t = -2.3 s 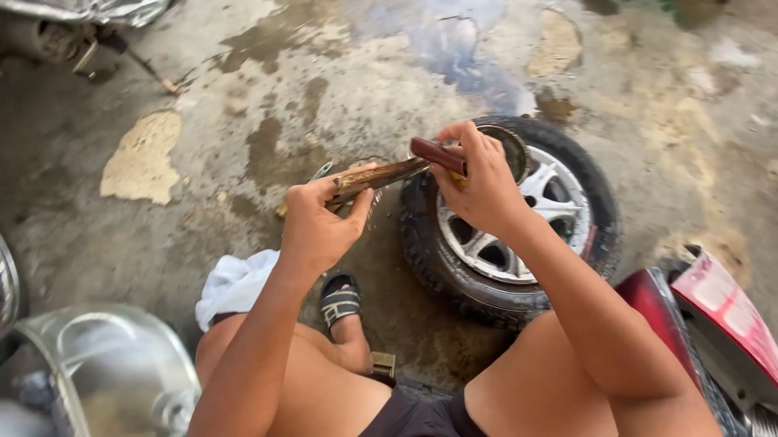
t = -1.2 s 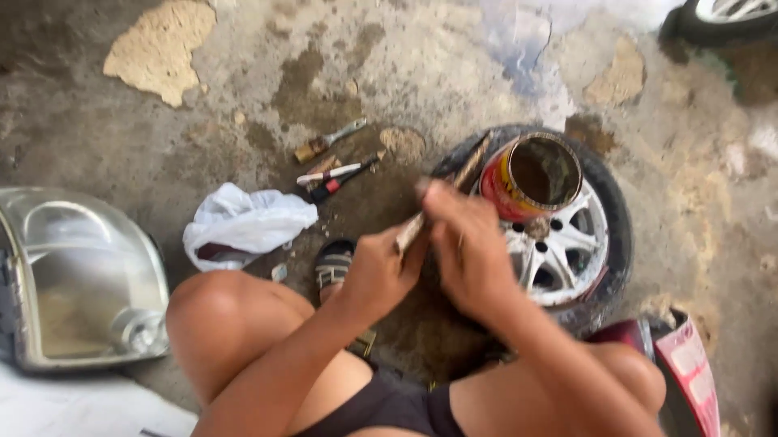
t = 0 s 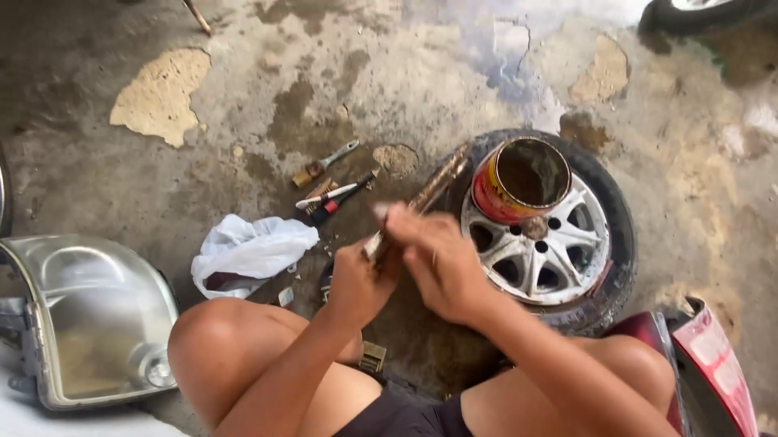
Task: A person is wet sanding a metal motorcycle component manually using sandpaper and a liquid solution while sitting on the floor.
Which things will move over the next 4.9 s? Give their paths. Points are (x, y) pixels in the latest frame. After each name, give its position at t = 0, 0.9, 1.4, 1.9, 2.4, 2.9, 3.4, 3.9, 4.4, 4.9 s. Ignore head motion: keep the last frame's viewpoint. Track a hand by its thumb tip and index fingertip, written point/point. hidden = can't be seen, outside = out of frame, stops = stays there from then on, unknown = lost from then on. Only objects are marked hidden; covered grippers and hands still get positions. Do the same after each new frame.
long rusty metal chain guard: (424, 198) (433, 201) (429, 204) (429, 200) (436, 197) (427, 197) (432, 195) (431, 198) (446, 190) (439, 191)
folded reddish-brown sandpaper: (383, 216) (406, 193) (424, 211) (413, 192) (415, 192) (415, 192) (416, 195) (414, 194) (418, 203) (409, 210)
left hand: (408, 241)/(393, 270) (404, 235)/(406, 230) (404, 237)/(411, 225) (408, 242)/(415, 226) (412, 238)/(422, 222) (404, 231)/(412, 220) (400, 234)/(406, 225) (407, 234)/(413, 226) (414, 232)/(415, 224) (402, 237)/(402, 227)
right hand: (409, 249)/(389, 225) (424, 223)/(410, 190) (419, 233)/(413, 200) (433, 239)/(420, 181) (421, 264)/(418, 182) (416, 251)/(415, 173) (419, 259)/(418, 177) (423, 271)/(420, 183) (416, 258)/(421, 188) (415, 249)/(413, 203)

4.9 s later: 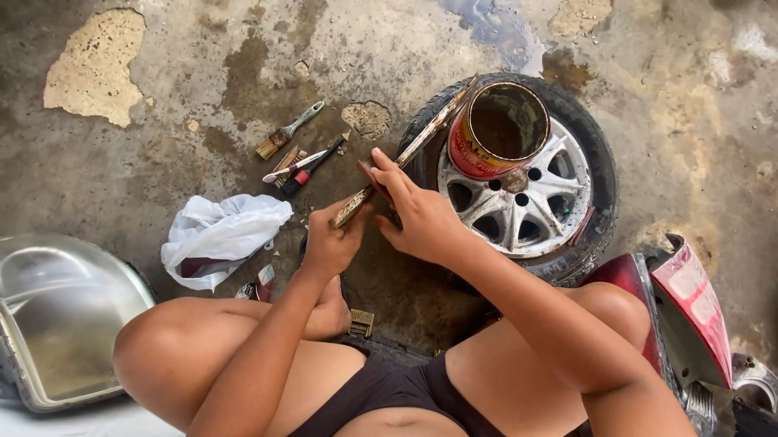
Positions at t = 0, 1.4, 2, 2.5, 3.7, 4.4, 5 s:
long rusty metal chain guard: (405, 155) (397, 143) (395, 148) (392, 143) (396, 142) (392, 146) (394, 148)
folded reddish-brown sandpaper: (373, 181) (361, 172) (375, 181) (360, 169) (357, 196) (355, 167) (354, 170)
left hand: (369, 209)/(369, 198) (360, 199)/(366, 185) (362, 199)/(362, 184) (357, 196)/(364, 190) (363, 194)/(371, 198) (359, 197)/(365, 184) (364, 202)/(367, 187)
right hand: (383, 222)/(377, 172) (373, 240)/(363, 155) (387, 233)/(373, 150) (370, 253)/(361, 154) (364, 251)/(359, 173) (374, 189)/(349, 161) (371, 198)/(356, 164)

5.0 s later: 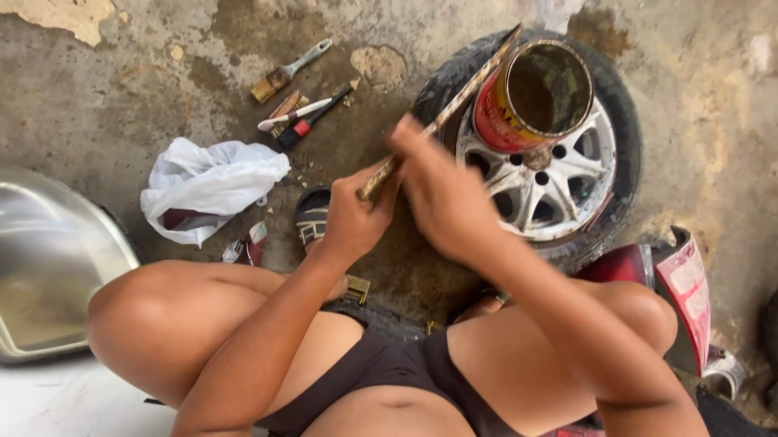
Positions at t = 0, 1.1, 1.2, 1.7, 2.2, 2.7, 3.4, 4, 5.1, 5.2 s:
folded reddish-brown sandpaper: (394, 138) (421, 135) (412, 137) (415, 139) (408, 142) (372, 184) (382, 201) hidden (394, 172) (363, 203)
left hand: (397, 176)/(402, 159) (401, 182)/(406, 159) (400, 180)/(406, 157) (409, 184)/(414, 165) (400, 177)/(404, 153) (399, 187)/(406, 181) (411, 188)/(417, 181) (401, 189)/(412, 167) (405, 179)/(415, 180) (403, 183)/(391, 207)
right hand: (410, 175)/(398, 130) (424, 172)/(410, 129) (423, 168)/(408, 124) (430, 161)/(415, 127) (424, 167)/(405, 125) (394, 207)/(365, 166) (401, 221)/(377, 186) (427, 210)/(389, 178) (421, 192)/(397, 152) (390, 224)/(364, 191)

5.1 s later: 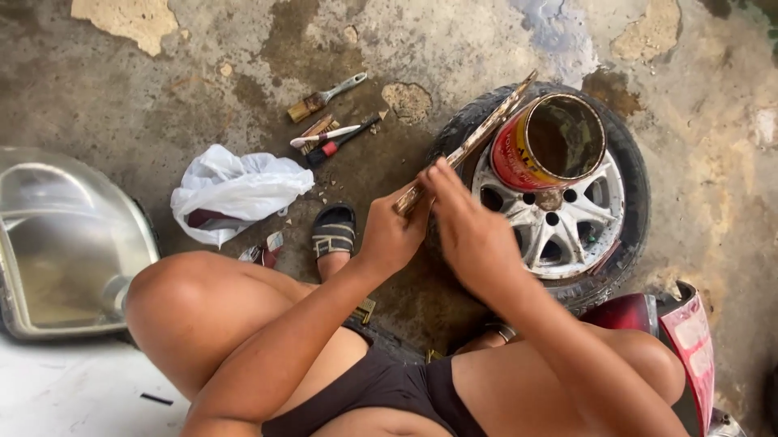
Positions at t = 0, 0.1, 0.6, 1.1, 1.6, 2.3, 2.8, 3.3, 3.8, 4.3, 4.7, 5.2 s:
long rusty metal chain guard: (468, 144) (465, 140) (477, 149) (473, 145) (466, 148) (481, 146) (477, 156) (470, 160) (468, 168) (471, 158) (466, 155) (492, 135)
folded reddish-brown sandpaper: (424, 186) (391, 211) (425, 182) (440, 169) (443, 167) (428, 181) (418, 189) hidden hidden hidden hidden (581, 191)
left hand: (431, 195)/(440, 198) (429, 198)/(415, 220) (428, 196)/(437, 206) (425, 194)/(431, 192) (422, 191)/(420, 193) (424, 192)/(431, 191) (418, 212)/(418, 214) (413, 218)/(411, 214) (423, 208)/(435, 217) (416, 205)/(422, 227) (423, 193)/(431, 211) (400, 191)/(398, 181)
right hand: (445, 208)/(430, 167) (414, 233)/(394, 200) (441, 213)/(428, 177) (456, 200)/(443, 161) (455, 184)/(454, 146) (433, 213)/(431, 172) (444, 235)/(423, 184) (432, 240)/(421, 189) (446, 242)/(421, 192) (448, 239)/(412, 191) (446, 223)/(424, 174) (584, 219)/(586, 170)

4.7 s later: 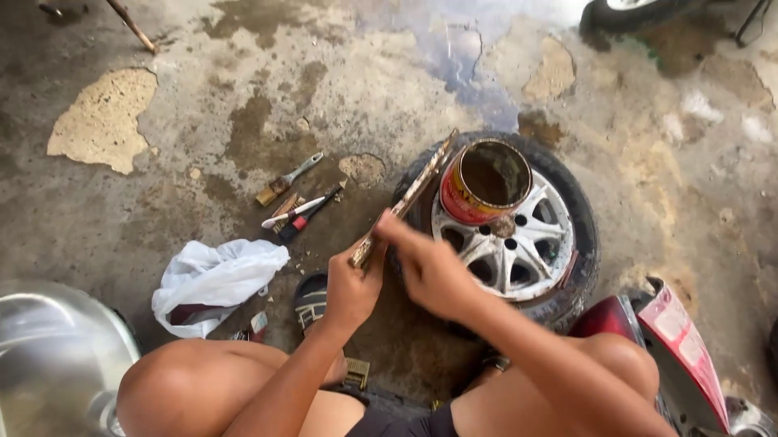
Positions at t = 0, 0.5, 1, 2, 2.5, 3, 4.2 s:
long rusty metal chain guard: (406, 200) (420, 181) (530, 247) (543, 269) stops
folded reddish-brown sandpaper: hidden (496, 202) (590, 220) (575, 268) (565, 255) (487, 269) (505, 245)
left hand: (381, 238)/(393, 251) (361, 240)/(359, 234) (459, 266)/(460, 266) (503, 293)/(508, 286) (496, 292)/(499, 282) (494, 330)/(503, 316) (495, 325)/(503, 312)
right hand: (406, 257)/(377, 223) (506, 222)/(492, 187) (582, 229)/(589, 194) (549, 284)/(574, 249) (548, 277)/(565, 241) (486, 308)/(489, 269) (498, 300)/(500, 251)

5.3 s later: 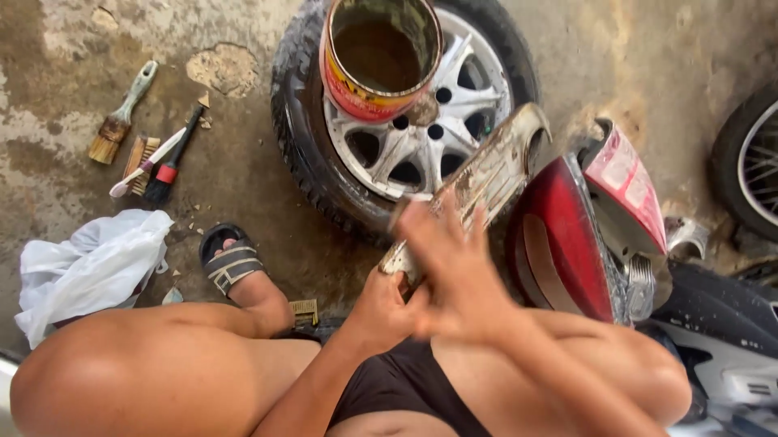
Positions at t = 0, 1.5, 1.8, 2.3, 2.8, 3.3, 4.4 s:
long rusty metal chain guard: (472, 192) (476, 202) (471, 210) (464, 201) (456, 195) (457, 198) (470, 205)
folded reddish-brown sandpaper: (399, 217) (489, 148) (495, 163) (494, 157) (461, 173) (455, 176) (515, 139)
left hand: (426, 295)/(427, 295) (410, 238)/(399, 283) (405, 248)/(388, 285) (404, 246)/(400, 246) (388, 239)/(388, 237) (408, 243)/(398, 241) (415, 253)/(411, 243)
right hand: (408, 327)/(403, 218) (476, 214)/(485, 153) (482, 224)/(491, 167) (477, 209)/(494, 158) (451, 229)/(454, 167) (436, 248)/(451, 177) (508, 188)/(511, 142)

